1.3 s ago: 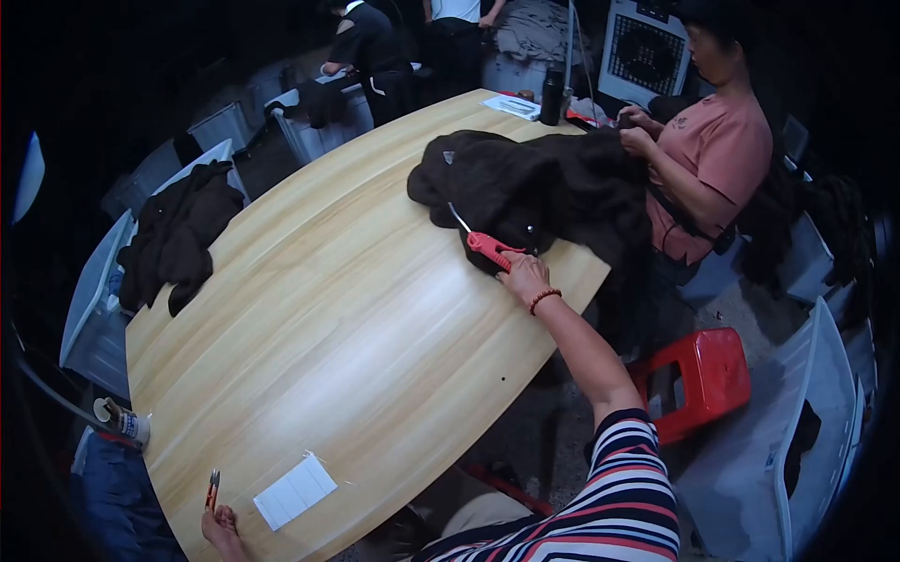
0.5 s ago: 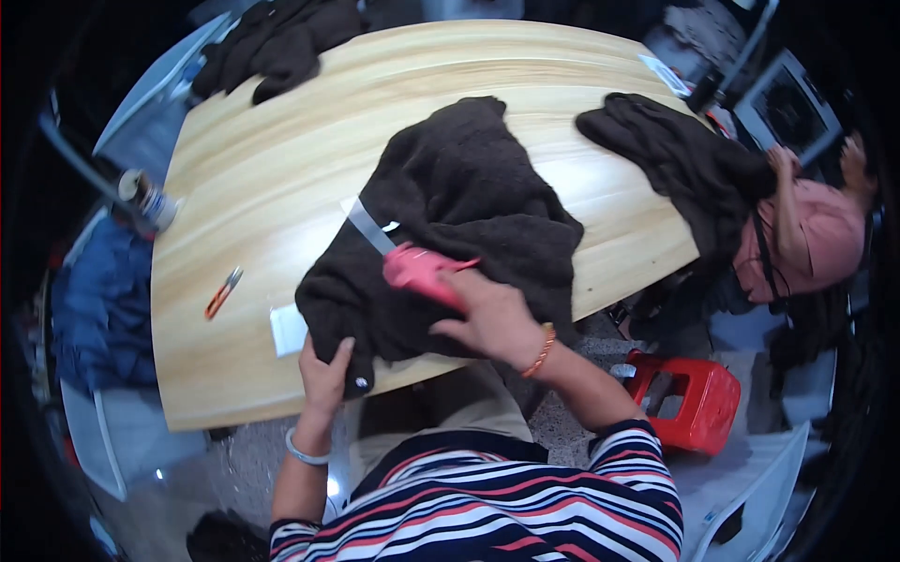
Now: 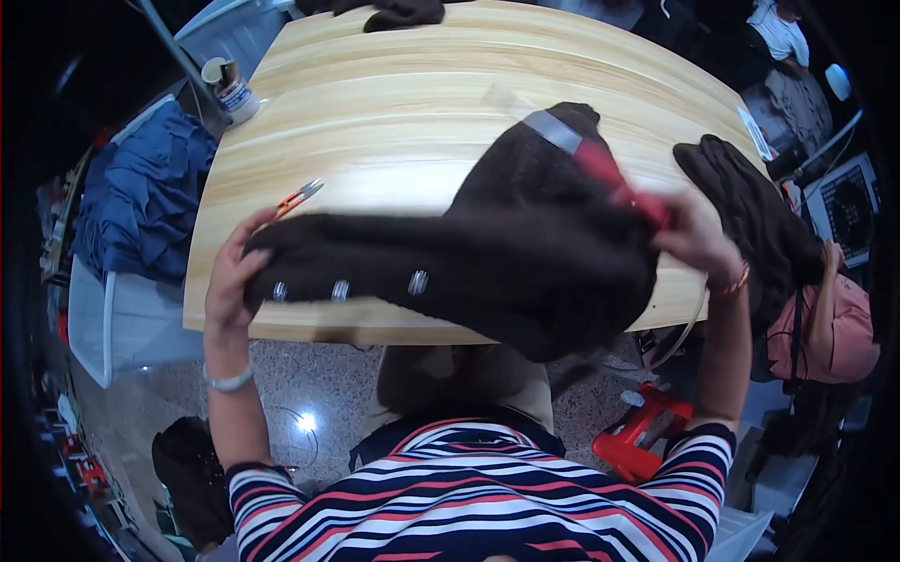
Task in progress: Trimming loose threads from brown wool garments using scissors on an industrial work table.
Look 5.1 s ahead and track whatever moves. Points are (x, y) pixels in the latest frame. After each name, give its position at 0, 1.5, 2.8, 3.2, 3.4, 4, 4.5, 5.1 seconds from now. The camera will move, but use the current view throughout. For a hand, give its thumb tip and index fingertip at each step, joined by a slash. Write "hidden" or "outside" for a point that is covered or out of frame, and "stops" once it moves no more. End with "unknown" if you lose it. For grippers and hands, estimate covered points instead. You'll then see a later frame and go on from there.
red air blow gun: (605, 171) (448, 234) (606, 231) (604, 147) (608, 218) (461, 258) (645, 121) (661, 206)
brown wool cardigan: (520, 253) (509, 239) (511, 241) (502, 227) (463, 241) (463, 233) (497, 219) (484, 230)
left hand: (268, 255)/(274, 211) (475, 276)/(472, 230) (479, 344)/(507, 317) (302, 274)/(308, 256) (354, 326)/(333, 274) (343, 357)/(350, 339) (265, 296)/(281, 281) (273, 318)/(294, 293)
right hand: (637, 248)/(617, 211) (468, 248)/(463, 223) (609, 255)/(608, 219) (621, 172)/(610, 132) (616, 234)/(609, 199) (489, 275)/(455, 232) (640, 142)/(640, 106) (648, 224)/(639, 187)

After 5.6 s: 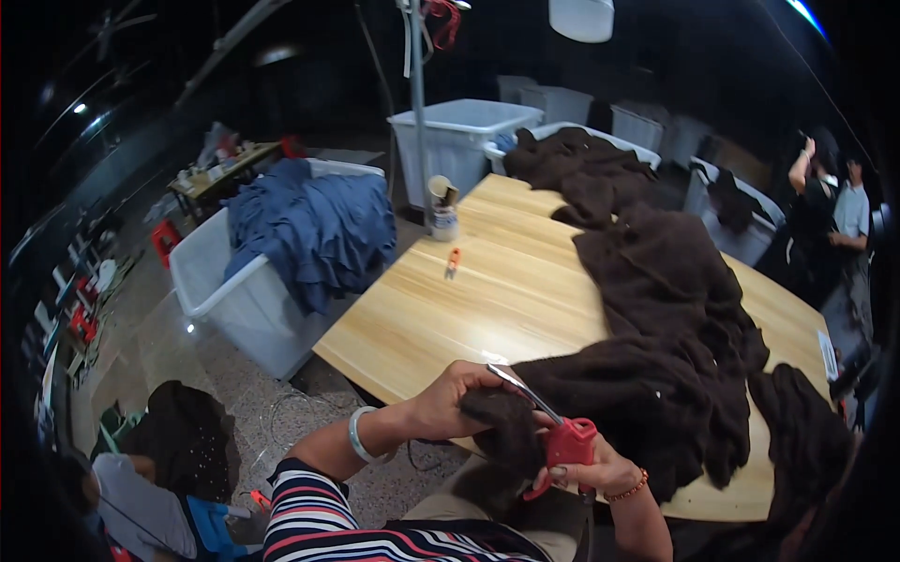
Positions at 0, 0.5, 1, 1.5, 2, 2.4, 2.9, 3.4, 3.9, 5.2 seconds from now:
red air blow gun: (570, 443) (578, 457) (609, 439) (537, 460) (684, 420) (647, 449) (659, 468) (612, 475) (566, 453) (632, 495)
brown wool cardigan: (626, 407) (638, 414) (594, 403) (587, 402) (598, 392) (597, 408) (599, 399) (608, 405) (597, 407) (608, 402)
left hand: (508, 420)/(524, 400) (535, 410)/(546, 399) (471, 381)/(474, 386) (455, 343)/(466, 351) (447, 316)/(458, 323) (490, 396)/(494, 378) (563, 468)/(582, 437) (554, 475)/(561, 447) (555, 470)/(558, 444) (584, 401)/(569, 422)
right hand: (552, 479)/(535, 423) (563, 486)/(551, 424) (594, 461)/(588, 438) (530, 482)/(545, 450) (661, 455)/(657, 425) (634, 468)/(643, 446) (645, 479)/(655, 451) (612, 485)/(630, 487) (576, 471)/(584, 469) (625, 507)/(635, 485)

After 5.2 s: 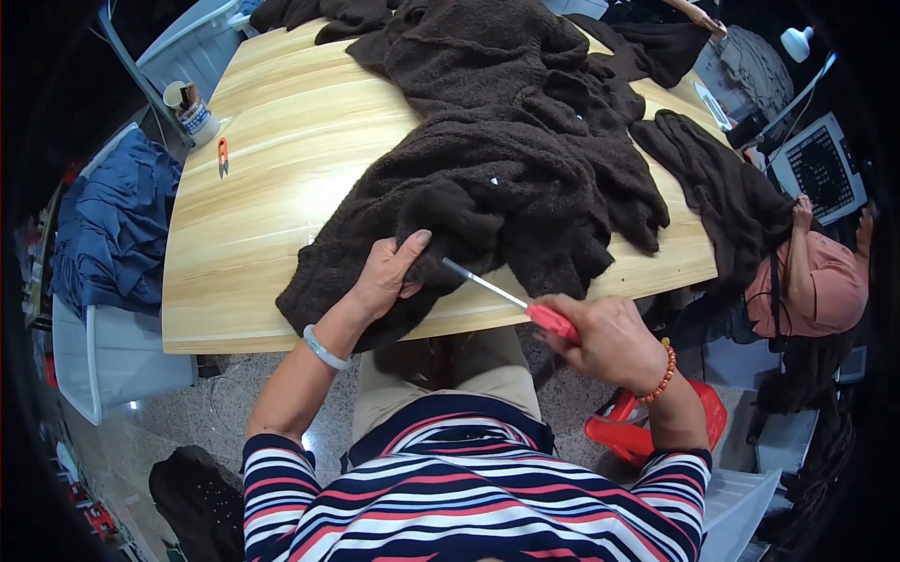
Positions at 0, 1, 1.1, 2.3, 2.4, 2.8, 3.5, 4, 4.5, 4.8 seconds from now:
red air blow gun: (550, 322) (544, 355) (538, 362) (541, 203) (545, 210) (555, 231) (566, 233) (543, 277) (489, 333) (476, 336)
left hand: (425, 232)/(423, 263) (475, 247)/(464, 247) (490, 246)/(478, 250) (466, 251)/(459, 232) (469, 238)/(470, 232) (435, 249)/(444, 248) (333, 301)/(331, 296) (383, 295)/(374, 284) (372, 298)/(368, 288) (362, 296)/(369, 285)
right hand: (550, 340)/(547, 308) (535, 356)/(514, 332) (529, 372)/(505, 350) (522, 217)/(526, 221) (528, 224)/(528, 223) (539, 247)/(534, 232) (548, 247)/(541, 231) (533, 296)/(523, 268) (488, 350)/(488, 328) (476, 351)/(479, 325)

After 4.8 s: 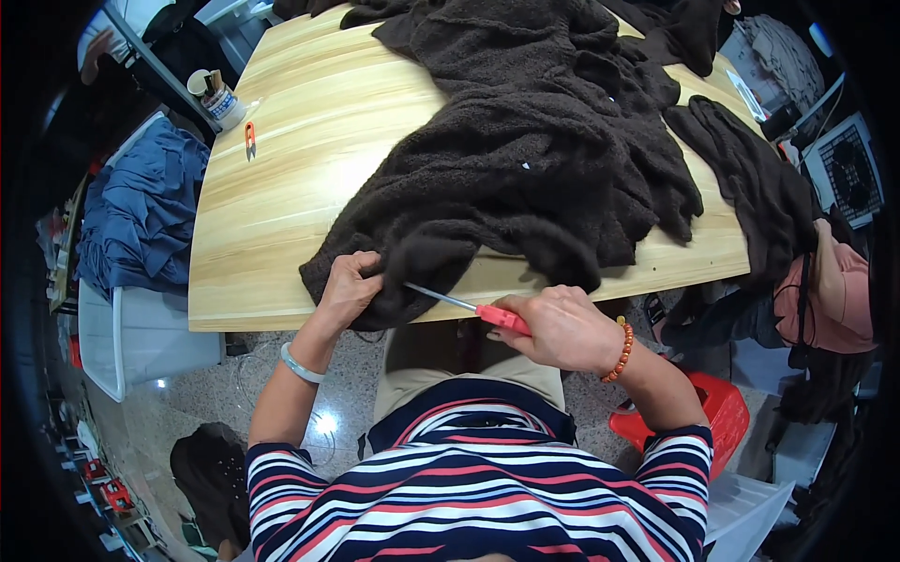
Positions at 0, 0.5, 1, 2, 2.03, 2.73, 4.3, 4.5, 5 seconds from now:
red air blow gun: (502, 319) (495, 318) (523, 314) (495, 325) (494, 327) (516, 323) hidden (636, 263) (791, 206)
brown wool cardigan: (478, 190) (475, 199) (489, 188) (495, 199) (494, 199) (477, 201) (465, 271) (528, 215) (772, 145)
left hand: (388, 276)/(396, 265) (384, 275)/(387, 266) (363, 266)/(370, 263) (375, 293)/(372, 262) (371, 293)/(370, 263) (389, 208)/(384, 190) (274, 521)/(314, 498) (608, 285)/(558, 280) (640, 203)/(649, 141)
right hand: (501, 335)/(505, 308) (496, 336)/(499, 305) (518, 332)/(509, 300) (489, 343)/(490, 315) (489, 344)/(489, 318) (516, 338)/(512, 312) (516, 323)/(511, 296) (623, 255)/(629, 260) (784, 203)/(789, 207)

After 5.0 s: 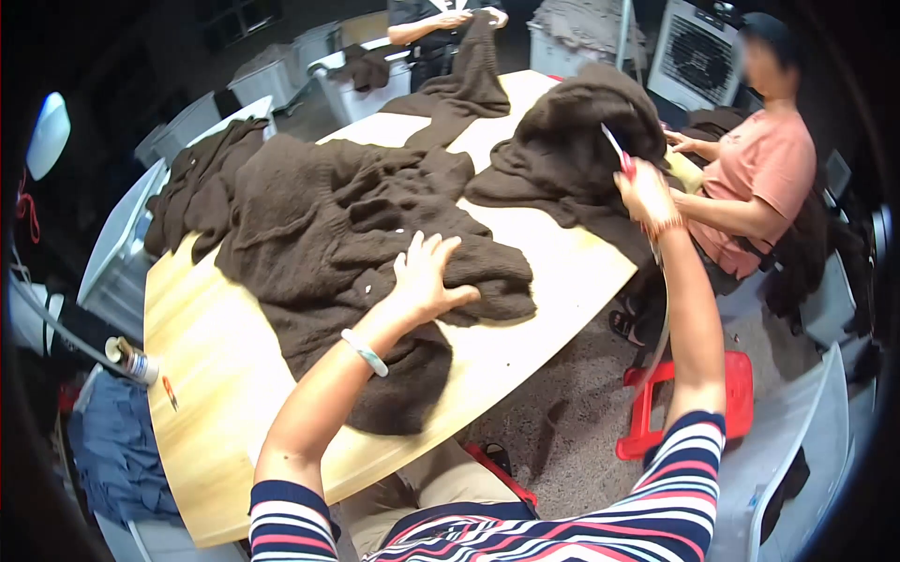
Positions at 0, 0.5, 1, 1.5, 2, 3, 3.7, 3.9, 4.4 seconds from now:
red air blow gun: (627, 167) (547, 283) (507, 296) (446, 507) (417, 511) stops
orange thread snips: (169, 392) (169, 392) (169, 392) (169, 392) (169, 392) (263, 405) (297, 323) (293, 308) (510, 246)
brown wool cardigan: (584, 126) (582, 164) stops
brown wool cardigan: (352, 239) (350, 265) (333, 275) (317, 307) (291, 311) (291, 311) (308, 310) (291, 314) (283, 338)
left hand: (473, 298)/(453, 238) (368, 357)/(370, 330) (288, 395)/(287, 383) (297, 388)/(286, 371) (195, 389)/(182, 388) (251, 423)/(253, 417) (257, 383)/(244, 369) (232, 397)/(225, 380) (150, 464)/(140, 454)
right hand: (615, 174)/(625, 170) (538, 292)/(543, 273) (506, 306)/(500, 282) (460, 509)/(425, 497) (428, 516)/(422, 493) (338, 467)/(300, 441) (287, 332)/(308, 325) (279, 329)/(303, 329) (483, 241)/(485, 250)

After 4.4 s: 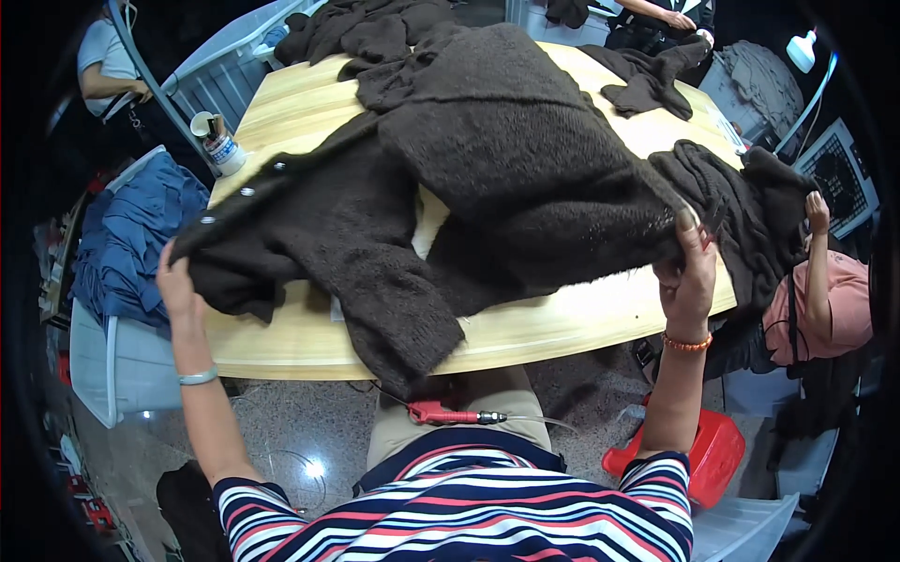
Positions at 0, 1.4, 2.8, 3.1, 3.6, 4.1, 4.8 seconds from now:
orange thread snips: (702, 235) (503, 350) (425, 331) (421, 329) (463, 287) (437, 317) (433, 287)
brown wool cardigan: (464, 183) (463, 228) (437, 223) (441, 224) (445, 213) (448, 213) (440, 214)
left hand: (182, 251)/(177, 236) (424, 383)/(430, 363) (367, 335)/(382, 338) (370, 331)/(386, 342) (369, 325)/(385, 336) (379, 325)/(396, 328) (381, 323)/(392, 336)
right hand: (685, 216)/(682, 224) (487, 358)/(470, 336) (392, 340)/(390, 305) (393, 338)/(395, 319) (428, 305)/(430, 306) (407, 338)/(412, 305) (406, 303)/(410, 309)

